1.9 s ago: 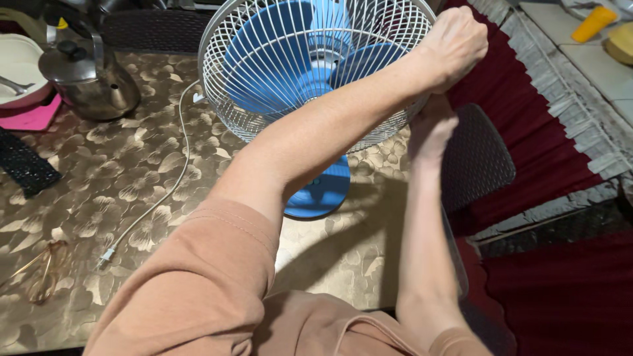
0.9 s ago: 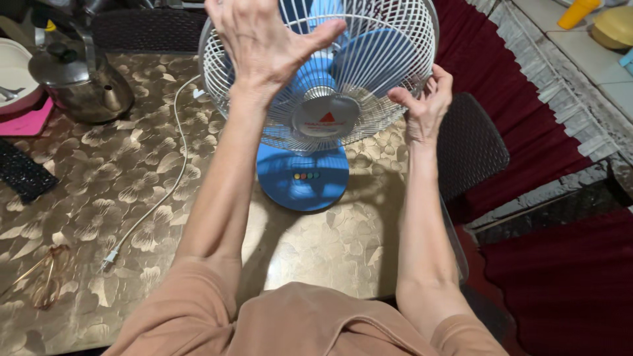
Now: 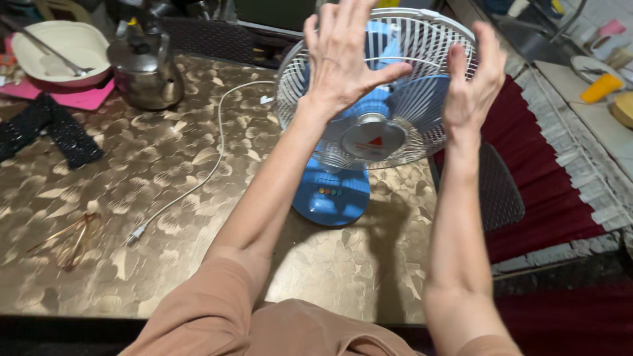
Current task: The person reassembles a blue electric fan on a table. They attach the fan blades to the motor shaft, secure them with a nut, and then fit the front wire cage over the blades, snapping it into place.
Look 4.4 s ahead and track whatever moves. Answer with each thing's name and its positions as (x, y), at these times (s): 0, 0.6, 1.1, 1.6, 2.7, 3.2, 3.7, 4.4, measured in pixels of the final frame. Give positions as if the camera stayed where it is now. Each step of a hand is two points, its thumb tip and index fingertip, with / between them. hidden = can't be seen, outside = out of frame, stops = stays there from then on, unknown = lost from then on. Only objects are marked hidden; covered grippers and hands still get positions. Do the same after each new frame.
white wire front fan cage: (376, 104) (385, 104) (388, 98) (385, 95) (388, 95) (386, 93) (380, 104) (382, 105)
left hand: (412, 67)/outside (267, 65)/(266, 53) (269, 91)/(293, 106) (267, 91)/(296, 104) (278, 97)/(296, 103) (287, 65)/(282, 54) (307, 118)/(266, 101) (320, 143)/(326, 135)
right hand: (453, 43)/(478, 22) (342, 74)/(349, 25) (334, 53)/(345, 19) (337, 47)/(347, 18) (331, 40)/(346, 27) unknown

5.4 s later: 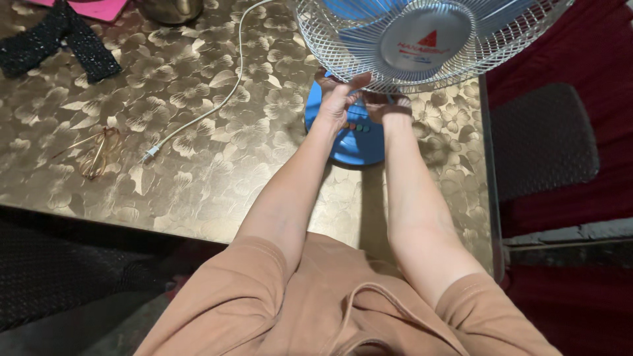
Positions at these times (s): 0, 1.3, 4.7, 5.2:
white wire front fan cage: (427, 22) (425, 26) (435, 37) (440, 33)
left hand: (366, 80)/(353, 61) (367, 78)/(333, 59) unknown
right hand: (393, 90)/(382, 76) (393, 89)/(392, 83) (418, 84)/(400, 84) (420, 82)/(412, 82)

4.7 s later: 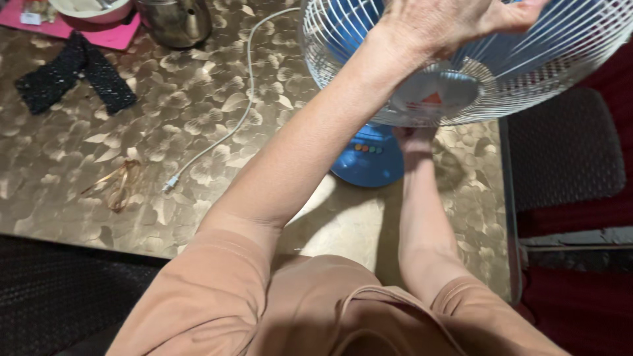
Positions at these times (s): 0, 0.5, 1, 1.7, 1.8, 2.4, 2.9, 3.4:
white wire front fan cage: (450, 51) (456, 49) (454, 41) (456, 55) (457, 62) (452, 73) (447, 82) (451, 83)
right hand: (433, 101)/(414, 102) (435, 100)/(426, 100) (440, 116)/(431, 112) (565, 62)/outside outside unknown

